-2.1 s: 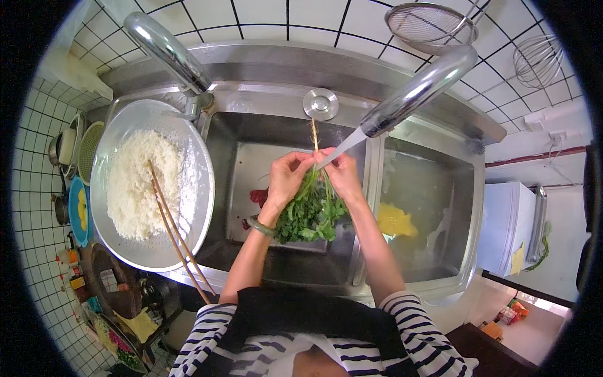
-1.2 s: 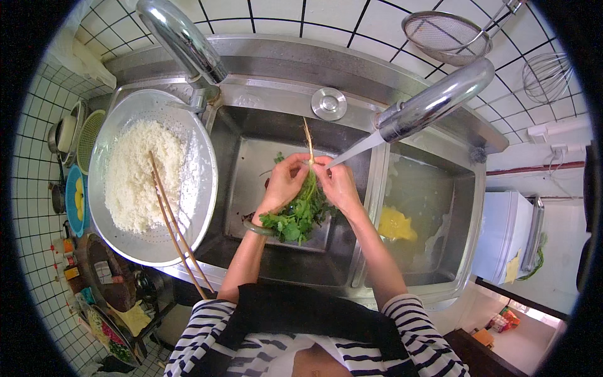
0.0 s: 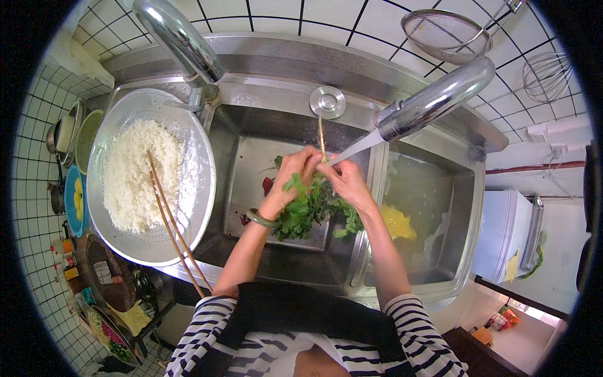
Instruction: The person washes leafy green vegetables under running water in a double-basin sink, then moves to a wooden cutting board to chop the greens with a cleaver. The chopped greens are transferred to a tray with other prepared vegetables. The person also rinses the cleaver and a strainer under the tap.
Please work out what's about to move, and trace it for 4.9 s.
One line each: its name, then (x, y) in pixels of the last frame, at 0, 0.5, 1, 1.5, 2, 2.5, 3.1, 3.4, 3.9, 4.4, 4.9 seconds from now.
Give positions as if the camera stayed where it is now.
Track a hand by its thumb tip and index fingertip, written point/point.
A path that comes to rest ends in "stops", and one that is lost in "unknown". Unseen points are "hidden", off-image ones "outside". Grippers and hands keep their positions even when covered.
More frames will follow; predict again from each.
bunch of leafy green cilantro: (309, 196) (308, 196) (303, 216) (296, 223) (296, 208) (304, 199) (316, 203) (315, 200) (310, 202) (306, 201) (304, 200)
left hand: (318, 161)/(316, 162) (316, 150)/(318, 142) (323, 184)/(324, 178) (308, 195)/(304, 206) (291, 180)/(280, 184) (304, 167)/(303, 169) (312, 161)/(312, 166) (316, 161)/(316, 161) (312, 167)/(318, 162) (310, 161)/(313, 160) (308, 161)/(306, 156)
right hand: (322, 166)/(322, 165) (318, 163)/(321, 170) (333, 187)/(325, 173) (311, 198)/(315, 203) (311, 155)/(317, 134) (311, 172)/(310, 172) (324, 161)/(320, 159) (331, 162)/(327, 161) (329, 161)/(327, 161) (323, 159)/(320, 162) (320, 165)/(319, 164)

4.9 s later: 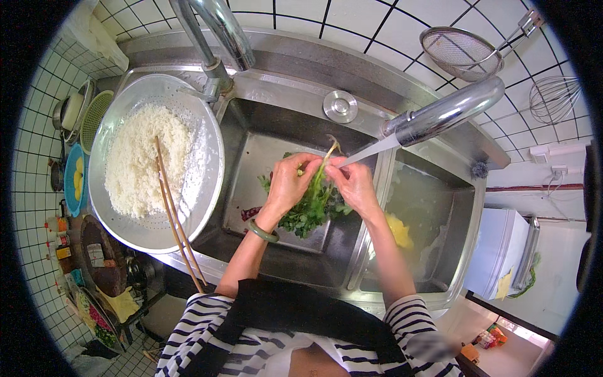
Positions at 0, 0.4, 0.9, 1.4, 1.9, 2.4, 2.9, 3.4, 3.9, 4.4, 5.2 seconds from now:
bunch of leafy green cilantro: (309, 200) (316, 199) (312, 200) (310, 201) (296, 210) (301, 207) (308, 207) (305, 203) (304, 203) (304, 204) (297, 208)
left hand: (316, 161)/(315, 157) (324, 168)/(323, 156) (319, 169)/(320, 160) (326, 163)/(330, 163) (324, 213)/(319, 214) (315, 182)/(305, 182) (324, 186)/(318, 186) (308, 173)/(314, 173) (316, 170)/(323, 174) (324, 171)/(322, 166) (304, 180)/(289, 185)
right hand: (328, 166)/(327, 166) (328, 158)/(328, 159) (333, 166)/(330, 161) (338, 170)/(334, 156) (329, 216)/(330, 209) (323, 156)/(326, 139) (343, 171)/(342, 165) (331, 167)/(326, 161) (340, 172)/(334, 166) (338, 171)/(336, 169) (332, 170)/(334, 154)

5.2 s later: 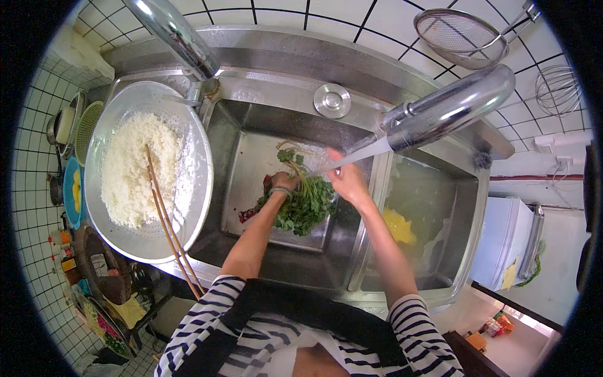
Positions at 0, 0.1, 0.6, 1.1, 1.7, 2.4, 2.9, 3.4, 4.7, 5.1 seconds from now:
bunch of leafy green cilantro: (296, 205) (298, 204) (281, 207) (271, 210) (290, 204) (297, 206) (298, 203) (292, 199) (302, 203) (303, 202)
left hand: (301, 177)/(286, 183) (304, 175)/(290, 180) (293, 184)/(290, 178) (281, 179)/(283, 173) (302, 175)/(305, 172) (314, 174)/(316, 177) (310, 170)/(310, 174) (304, 178)/(300, 166) (316, 179)/(314, 175) (308, 166)/(310, 163)
right hand: (327, 167)/(329, 150) (325, 173)/(325, 159) (302, 188)/(305, 189) (323, 179)/(325, 170) (331, 159)/(327, 162) (320, 174)/(317, 169) (315, 172)/(317, 177) (351, 134)/(349, 146) (319, 175)/(322, 178) (328, 165)/(331, 156)

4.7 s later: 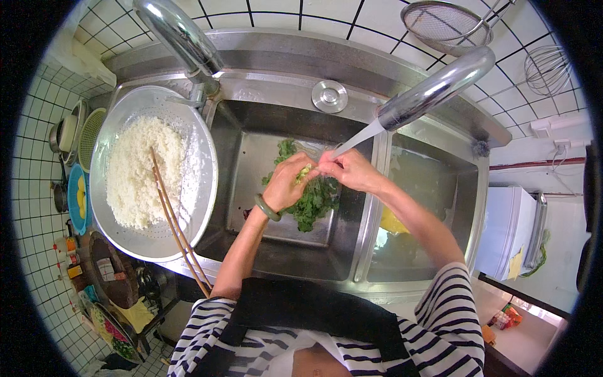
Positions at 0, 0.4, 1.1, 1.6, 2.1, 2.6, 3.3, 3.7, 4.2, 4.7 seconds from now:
bunch of leafy green cilantro: (305, 196) (306, 195) (316, 194) (322, 190) (321, 193) (309, 191) (281, 201) (311, 193) (299, 187) (305, 194)
left hand: (317, 171)/(315, 168) (309, 159)/(311, 157) (322, 157)/(323, 153) (316, 149)/(323, 143) (315, 128)/(325, 136) (312, 156)/(323, 154) (280, 168)/(280, 176) (315, 172)/(312, 166) (308, 160)/(307, 161) (301, 145)/(303, 158)
right hand: (321, 168)/(323, 171) (329, 158)/(331, 149) (329, 162)/(329, 161) (329, 155)/(328, 151) (325, 153)/(332, 129) (312, 152)/(312, 143) (310, 170)/(316, 168) (329, 161)/(328, 163) (325, 156)/(327, 159) (332, 153)/(330, 149)

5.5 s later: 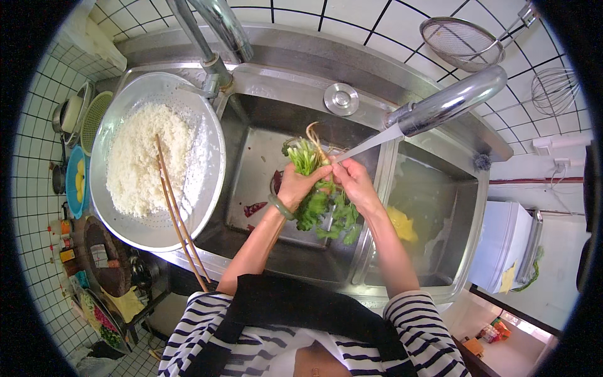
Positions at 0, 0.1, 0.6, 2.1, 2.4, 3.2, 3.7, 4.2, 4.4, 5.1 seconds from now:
bunch of leafy green cilantro: (315, 190) (312, 188) (310, 191) (316, 180) (299, 185) (283, 199) (267, 205) (257, 192) (283, 173) (297, 214)
left hand: (326, 166)/(325, 158) (326, 169)/(323, 162) (321, 174)/(320, 163) (330, 165)/(334, 161) (303, 168)/(308, 161) (298, 211)/(299, 201) (275, 179)/(270, 182) (272, 185)/(266, 184) (307, 176)/(301, 166) (314, 199)/(315, 197)
right hand: (335, 162)/(329, 165) (335, 165)/(334, 167) (329, 161)/(334, 166) (322, 179)/(342, 148) (305, 191)/(315, 151) (305, 195)/(308, 207) (310, 150)/(313, 138) (306, 174)/(307, 171) (309, 169)/(315, 166) (321, 206)/(328, 199)

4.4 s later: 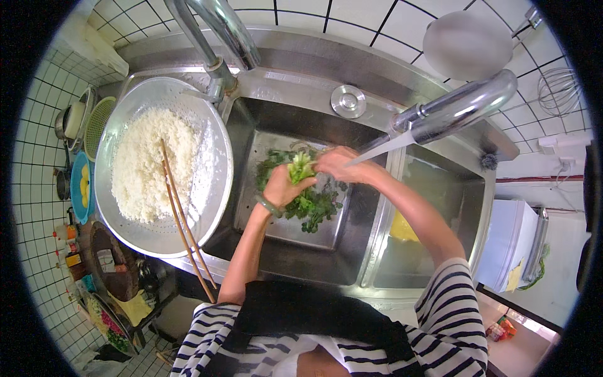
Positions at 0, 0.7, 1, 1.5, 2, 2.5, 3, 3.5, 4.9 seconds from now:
bunch of leafy green cilantro: (290, 177) (306, 219) (306, 218) (322, 194) (324, 191) (329, 196) (327, 196) (326, 196) (307, 194)
left hand: (315, 180)/(308, 169) (323, 204)/(324, 201) (321, 204)/(321, 204) (329, 171)/(326, 163) (332, 165)/(330, 162) (334, 175)/(333, 160) (334, 172)/(333, 163) (329, 177)/(332, 161) (321, 180)/(313, 172)
right hand: (317, 172)/(322, 169) (330, 211)/(337, 203) (331, 198)/(332, 214) (335, 173)/(338, 165) (339, 168)/(338, 167) (345, 166)/(339, 166) (342, 170)/(340, 166) (347, 169)/(341, 168) (328, 162)/(326, 168)

